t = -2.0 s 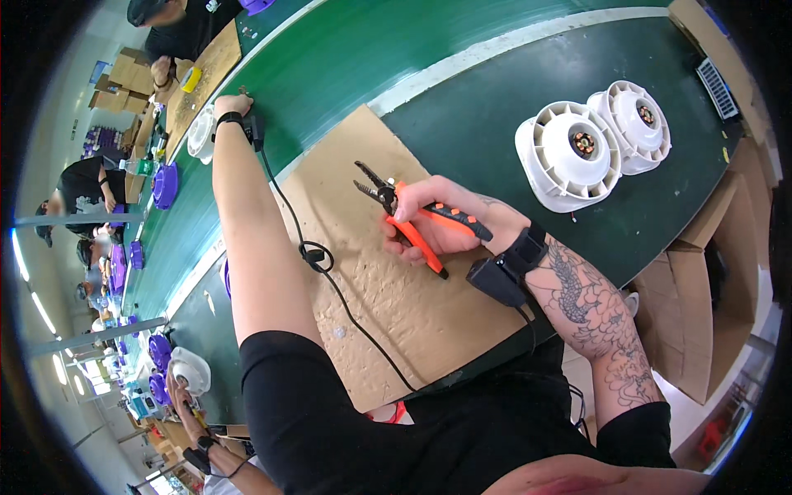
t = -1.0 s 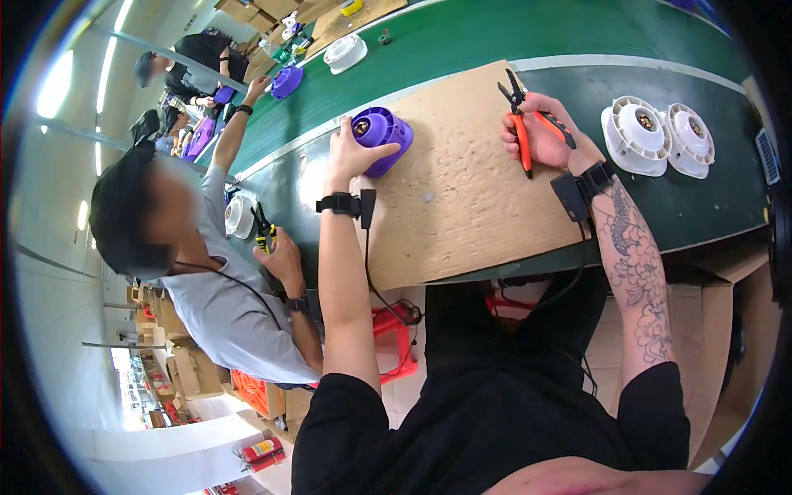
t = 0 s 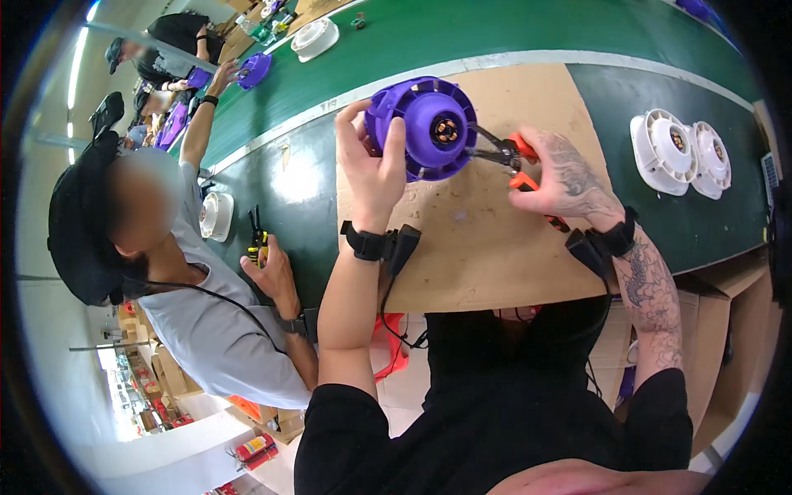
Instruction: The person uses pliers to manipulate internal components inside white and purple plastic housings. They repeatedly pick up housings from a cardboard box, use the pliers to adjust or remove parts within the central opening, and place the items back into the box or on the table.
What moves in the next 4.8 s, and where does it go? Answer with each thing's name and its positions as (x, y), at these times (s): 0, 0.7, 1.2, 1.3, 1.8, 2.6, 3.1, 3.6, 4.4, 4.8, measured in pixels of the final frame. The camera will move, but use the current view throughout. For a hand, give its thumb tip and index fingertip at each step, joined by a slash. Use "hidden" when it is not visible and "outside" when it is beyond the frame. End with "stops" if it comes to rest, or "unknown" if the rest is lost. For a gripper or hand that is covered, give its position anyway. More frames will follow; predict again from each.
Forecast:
orange and black pliers: (517, 157) (478, 147) (481, 156) (480, 150) (510, 115) (516, 104) (516, 96) (566, 64) (584, 57) (573, 56)
purple plastic housing: (423, 129) (433, 128) (445, 116) (440, 112) (432, 135) (459, 139) (483, 85) (583, 125) (530, 21) outside
small copper-wound motor stator: (445, 129) (447, 136) (456, 128) (445, 124) (473, 87) (480, 77) (509, 71) (569, 55) hidden hidden
left hand: (398, 122)/(370, 105) (388, 125)/(345, 108) (402, 125)/(351, 103) (401, 122)/(354, 105) (374, 111)/(380, 111) (455, 167)/(422, 98) (445, 116)/(423, 45) (507, 151)/(523, 84) (529, 35)/outside (519, 8)/outside
right hand: (513, 186)/(524, 150) (498, 158)/(495, 124) (481, 186)/(493, 167) (480, 177)/(495, 156) (507, 141)/(522, 122) (510, 132)/(521, 109) (515, 121)/(529, 117) (555, 54)/(556, 70) (567, 49)/(568, 65) (559, 55)/(563, 73)

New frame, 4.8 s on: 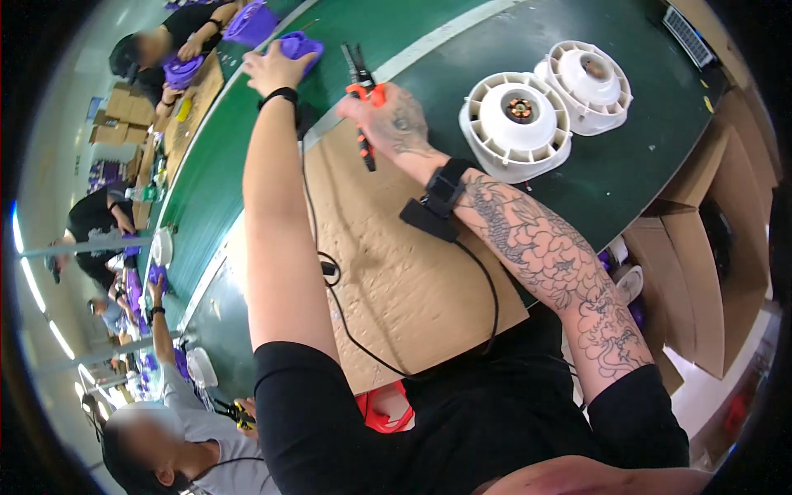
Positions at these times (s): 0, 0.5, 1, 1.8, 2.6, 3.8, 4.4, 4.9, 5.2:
orange and black pliers: (364, 92) (344, 105) (343, 113) (618, 322) (591, 328) (673, 339) (326, 273) (336, 233) (337, 220)
purple plastic housing: (297, 54) (261, 70) (181, 244) stops
white plastic housing: hidden hidden hidden hidden (609, 335) (673, 282) (266, 273) (272, 241) (272, 245)
left hand: (316, 56)/(277, 41) (278, 76)/(250, 68) (394, 294)/(390, 253) (346, 261)/(338, 242) (345, 258)/(340, 241) (350, 263)/(340, 243) (240, 277)/(262, 237) (242, 256)/(254, 247) (247, 264)/(244, 247)
right hand: (343, 108)/(369, 112) (327, 129)/(357, 125) (304, 136)/(328, 153) (616, 327)/(609, 328) (592, 317)/(588, 321) (668, 369)/(671, 294) (349, 314)/(309, 273) (354, 270)/(351, 251) (349, 248)/(352, 242)

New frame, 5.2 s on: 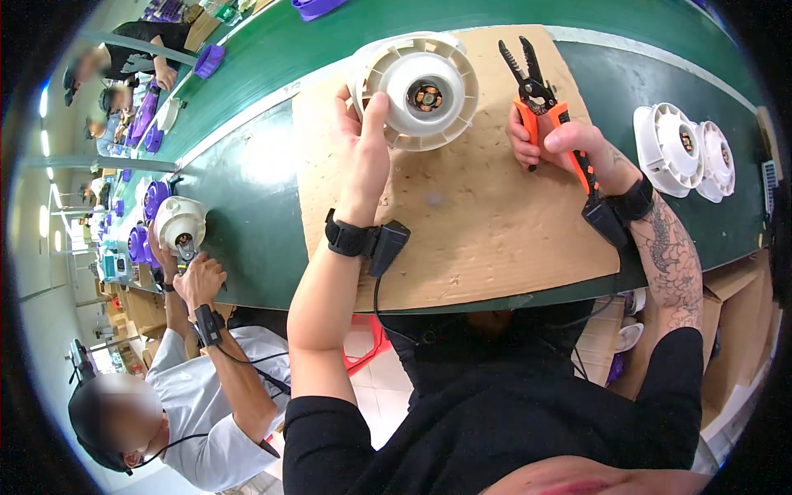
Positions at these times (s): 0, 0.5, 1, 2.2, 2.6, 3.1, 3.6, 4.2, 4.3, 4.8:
orange and black pliers: (543, 109) (489, 108) (474, 123) (475, 125) (474, 127) (477, 134) (475, 140) (469, 126) stops
white plastic housing: (415, 92) (381, 114) (383, 118) (384, 117) (385, 117) (391, 118) (384, 110) (378, 98) (379, 101) (367, 92)
left hand: (378, 90)/(367, 77) (348, 93)/(344, 79) (358, 100)/(339, 81) (351, 102)/(338, 84) (356, 102)/(340, 82) (374, 110)/(349, 84) (386, 120)/(336, 86) (385, 110)/(311, 87) (385, 109)/(308, 88) (377, 110)/(287, 87)
right hand: (546, 141)/(532, 140) (513, 144)/(511, 85) (494, 147)/(497, 98) (489, 154)/(490, 83) (493, 156)/(494, 100) (506, 168)/(503, 126) (482, 180)/(492, 169) (485, 155)/(494, 122) (484, 158)/(491, 127) (475, 161)/(489, 127)

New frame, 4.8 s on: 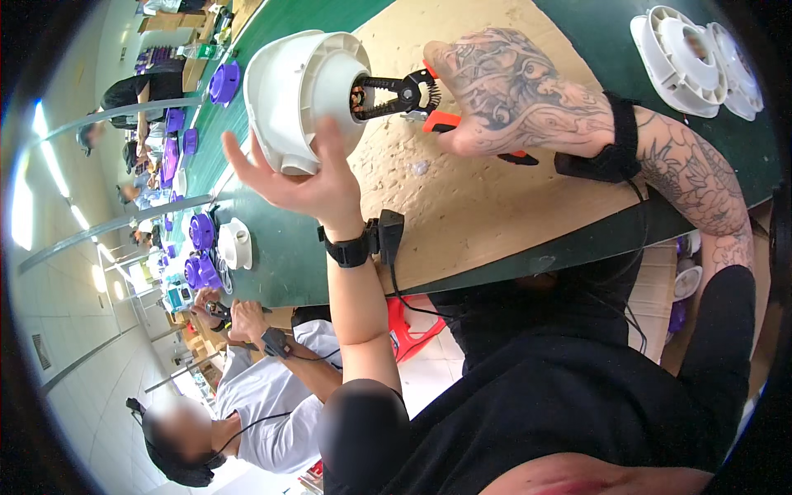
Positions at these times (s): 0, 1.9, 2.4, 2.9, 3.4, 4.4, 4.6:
orange and black pliers: (428, 97) (439, 88) (469, 94) (436, 90) outside (625, 212) (614, 227)
white plastic housing: (308, 100) (353, 99) (365, 100) (340, 100) (357, 105) (347, 114) (343, 121)
left hand: (323, 114)/(237, 127) (320, 105)/(275, 99) (339, 98)/(280, 93) (321, 101)/(275, 97) (292, 105)/(282, 96) (285, 114)/(285, 103) (287, 119)/(287, 110)
right hand: (446, 128)/(454, 86) (471, 129)/(435, 59) (499, 130)/(468, 48) (471, 115)/(454, 63) outside/(404, 16) (464, 282)/(470, 273) (466, 300)/(472, 290)

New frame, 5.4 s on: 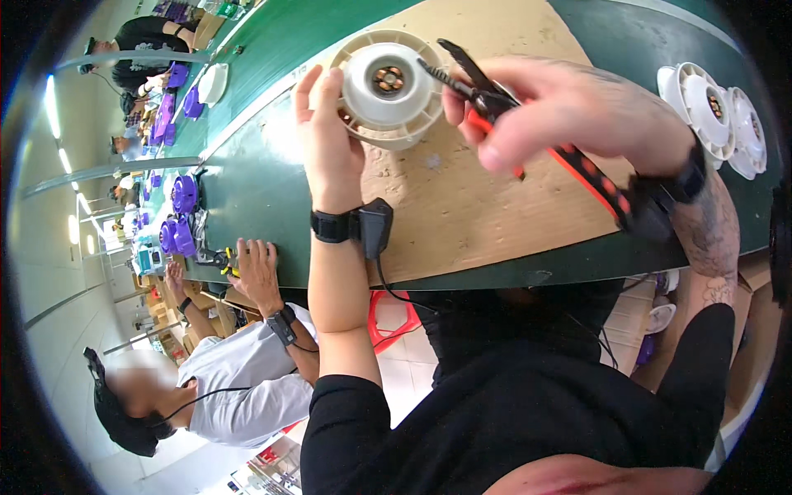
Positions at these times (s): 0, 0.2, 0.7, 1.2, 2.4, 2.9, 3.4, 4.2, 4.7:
orange and black pliers: (501, 111) (498, 95) (487, 109) (490, 109) (502, 114) (511, 58) (458, 60) (482, 81) (466, 81)
white plastic housing: (385, 88) (375, 89) (380, 88) (380, 86) (390, 79) (395, 81) (393, 84) (365, 92) (353, 69)
left hand: (333, 73)/(322, 67) (322, 77)/(314, 73) (326, 74)/(317, 71) (323, 74)/(316, 71) (340, 62)/(334, 61) (352, 60)/(344, 53) (356, 61)/(337, 55) (365, 76)/(325, 61) (374, 69)/(309, 56)
right hand: (472, 162)/(465, 140) (463, 129)/(468, 111) (482, 156)/(480, 115) (491, 163)/(461, 127) (499, 166)/(493, 147) (552, 88)/(520, 24) (511, 76)/(467, 20) (496, 118)/(523, 96) (490, 116)/(500, 80)

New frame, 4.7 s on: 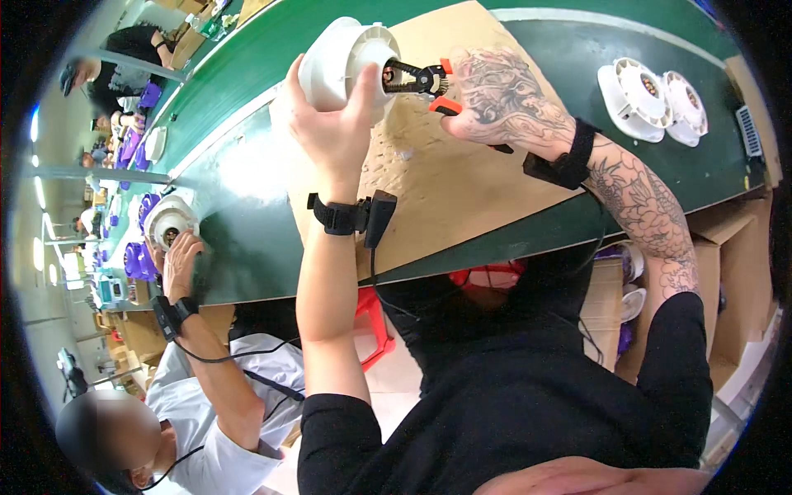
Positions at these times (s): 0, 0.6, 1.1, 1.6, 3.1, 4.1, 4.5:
orange and black pliers: (441, 84) (448, 100) (470, 106) (476, 107) (454, 99) (456, 110) (454, 115)
white plastic housing: (349, 69) (371, 49) (365, 49) (366, 49) (364, 45) (371, 48) (358, 52)
left hand: (369, 69)/(310, 57) (384, 77)/(319, 65) (374, 72)/(310, 58) (381, 73)/(313, 58) (376, 71)/(322, 59) (363, 72)/(318, 59) (356, 78)/(303, 62)
right hand: (461, 111)/(468, 83) (459, 140)/(472, 117) (472, 133)/(469, 147) (489, 125)/(475, 146) (463, 136)/(480, 117) (453, 141)/(462, 155) (457, 139)/(457, 159)

